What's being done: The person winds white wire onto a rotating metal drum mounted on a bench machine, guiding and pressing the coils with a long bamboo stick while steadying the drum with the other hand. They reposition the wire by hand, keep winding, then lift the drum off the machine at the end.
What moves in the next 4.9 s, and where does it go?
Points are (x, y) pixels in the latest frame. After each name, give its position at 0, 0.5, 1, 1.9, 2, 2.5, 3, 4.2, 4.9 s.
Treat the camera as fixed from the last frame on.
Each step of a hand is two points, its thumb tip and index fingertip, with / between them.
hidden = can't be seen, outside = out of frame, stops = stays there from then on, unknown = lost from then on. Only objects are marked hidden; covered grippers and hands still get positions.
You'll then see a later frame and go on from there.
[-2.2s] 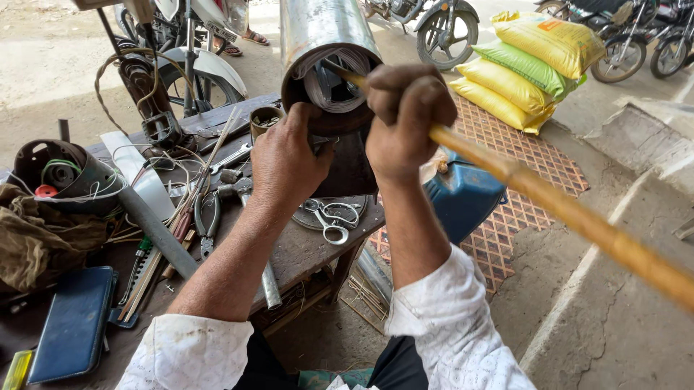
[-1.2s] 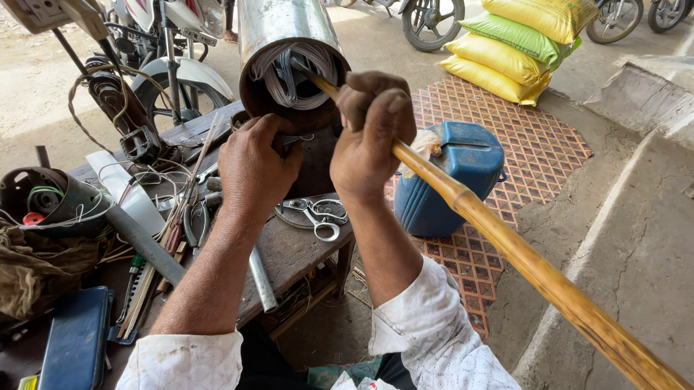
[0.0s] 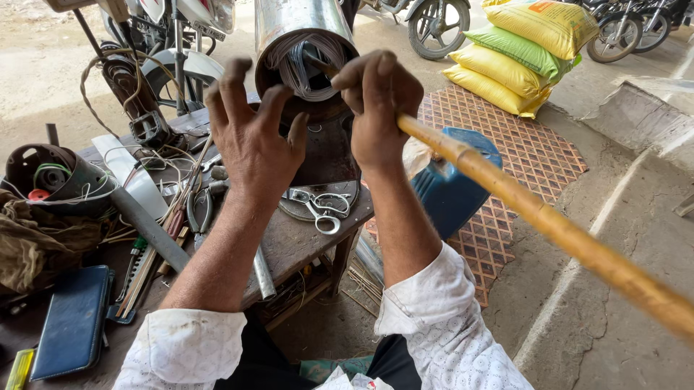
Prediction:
long bamboo stick: (464, 157) (473, 229) (465, 197) (435, 131) (455, 154) (467, 248) (440, 221) (461, 187) (403, 198)
left hand: (300, 114)/(282, 93) (315, 106)/(277, 77) (298, 92)/(266, 82) (309, 93)/(276, 87) (310, 95)/(279, 89) (303, 100)/(275, 90) (296, 100)/(274, 84) (316, 103)/(291, 103) (310, 99)/(292, 100)
right hand: (385, 65)/(348, 86) (408, 144)/(355, 153) (410, 105)/(362, 106) (355, 40)/(326, 81) (368, 53)/(335, 89) (434, 171)/(383, 168) (405, 128)/(368, 128) (392, 96)/(364, 126) (351, 92)/(327, 112)

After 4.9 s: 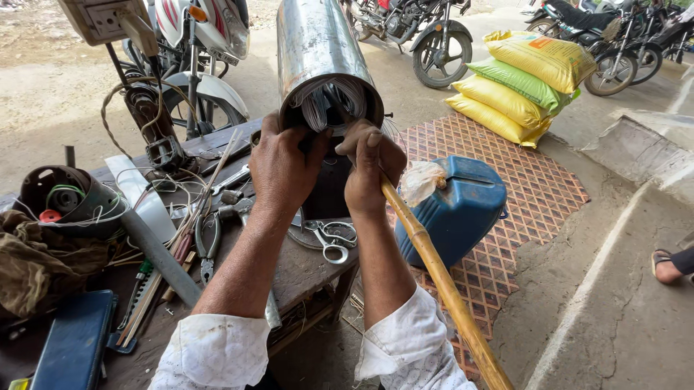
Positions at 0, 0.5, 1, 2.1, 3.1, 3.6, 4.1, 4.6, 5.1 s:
long bamboo stick: (419, 236) (440, 187) (464, 290) (525, 313) (465, 186) (460, 184) (487, 175) (495, 206) (476, 223)
left hand: (326, 133)/(308, 132) (327, 141)/(310, 136) (327, 133)/(305, 131) (331, 169)/(333, 116) (339, 171)/(339, 144) (338, 174)/(340, 151) (336, 169)/(336, 145) (339, 170)/(339, 149) (337, 175)/(344, 136)
right hand: (371, 131)/(345, 148) (349, 105)/(344, 138) (396, 219)/(366, 214) (552, 290)/(464, 267) (380, 105)/(354, 114) (367, 110)/(343, 117) (396, 92)/(366, 117) (428, 126)/(386, 154) (407, 141)/(367, 141)

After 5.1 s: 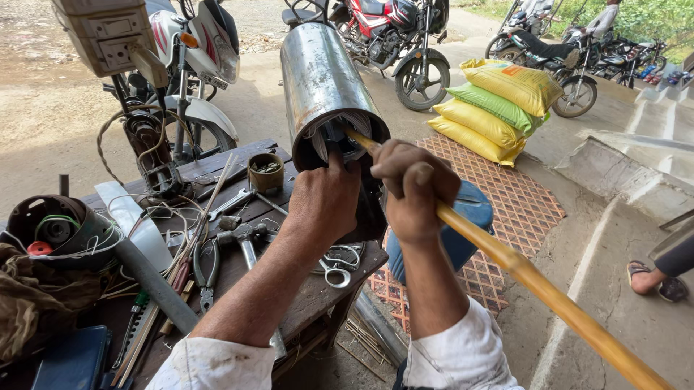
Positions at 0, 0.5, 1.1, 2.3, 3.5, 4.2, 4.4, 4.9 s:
long bamboo stick: (493, 249) (439, 196) (506, 246) (496, 233) (515, 145) (444, 208) (458, 217) (476, 258)
left hand: (342, 200)/(348, 163) (348, 195)/(346, 178) (346, 188)/(339, 190) (350, 189)/(339, 187) (354, 194)/(344, 190) (351, 190)/(343, 187) (344, 189)/(339, 186) (354, 186)/(344, 184)
right hand: (426, 173)/(383, 172) (364, 117)/(346, 140) (417, 164)/(382, 185) (417, 163)/(377, 171) (429, 87)/(385, 122) (383, 122)/(356, 139) (382, 128)/(358, 145) (401, 163)/(369, 172)

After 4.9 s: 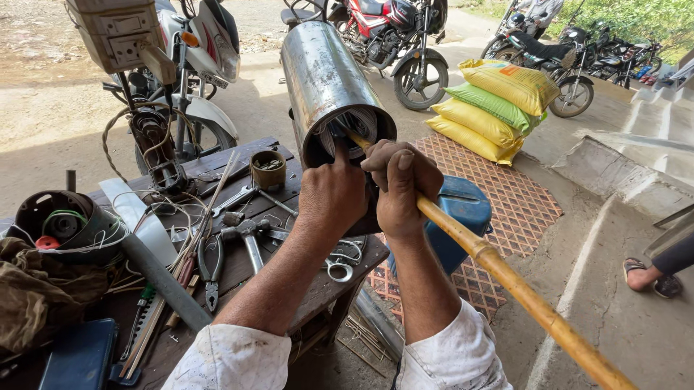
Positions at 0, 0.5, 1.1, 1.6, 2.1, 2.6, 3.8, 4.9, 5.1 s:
long bamboo stick: (477, 247) (518, 205) (510, 218) (469, 189) (526, 224) (519, 215) (458, 198) (511, 222) (529, 167)
left hand: (357, 181)/(347, 180) (357, 191)/(345, 179) (353, 198)/(343, 183) (356, 190)/(345, 183) (356, 194)/(344, 180) (357, 195)/(345, 182) (357, 182)/(350, 177) (361, 199)/(348, 197) (364, 196)/(346, 195)
right hand: (405, 156)/(373, 166) (436, 120)/(395, 151) (430, 140)/(392, 159) (386, 112)/(365, 139) (462, 152)/(417, 155) (445, 128)/(408, 157) (385, 119)/(368, 147) (454, 180)/(403, 192) (466, 135)/(418, 164)

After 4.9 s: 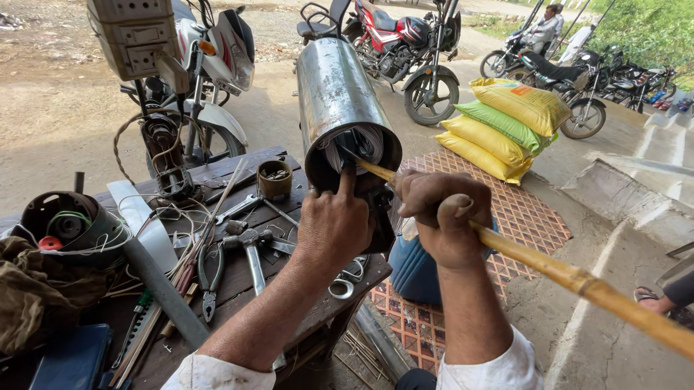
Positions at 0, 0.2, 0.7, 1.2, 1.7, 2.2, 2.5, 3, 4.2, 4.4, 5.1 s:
long bamboo stick: (520, 253) (541, 198) (512, 278) (499, 280) (518, 268) (544, 222) (530, 245) (531, 209) (502, 256) (515, 246) (502, 264)
left hand: (365, 216)/(353, 213) (369, 212)/(351, 211) (359, 213)/(350, 209) (364, 212)/(354, 211) (364, 212)/(352, 209) (360, 206)/(351, 193) (358, 210)/(352, 200) (357, 216)/(348, 203) (366, 211)/(355, 200) stops
right hand: (462, 207)/(409, 214) (477, 162)/(426, 186) (447, 207)/(400, 206) (437, 202)/(395, 202) (451, 194)/(404, 201) (516, 160)/(453, 182) (532, 206)/(464, 200) (493, 139)/(432, 163) (439, 185)/(402, 189) (455, 180)/(409, 193) (450, 204)/(410, 204)

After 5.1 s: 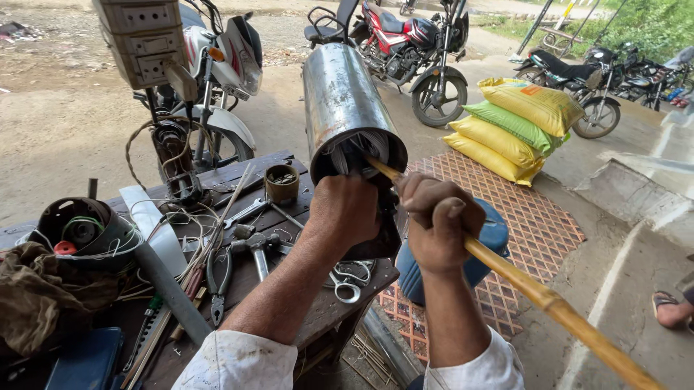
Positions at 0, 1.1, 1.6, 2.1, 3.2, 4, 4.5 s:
long bamboo stick: (510, 272) (513, 247) (535, 280) (498, 278) (516, 334) (541, 306) (521, 284)
left hand: (371, 217)/(361, 206) (369, 213)/(358, 203) (399, 248)/(393, 220) (433, 197)/(411, 200) (405, 234)/(402, 199) (336, 162)/(298, 126) (409, 231)/(431, 195)
right hand: (455, 210)/(415, 210) (433, 163)/(399, 172) (495, 227)/(444, 218) (470, 243)/(429, 246) (548, 351)/(496, 328) (569, 271)/(486, 278) (572, 254)/(498, 270)

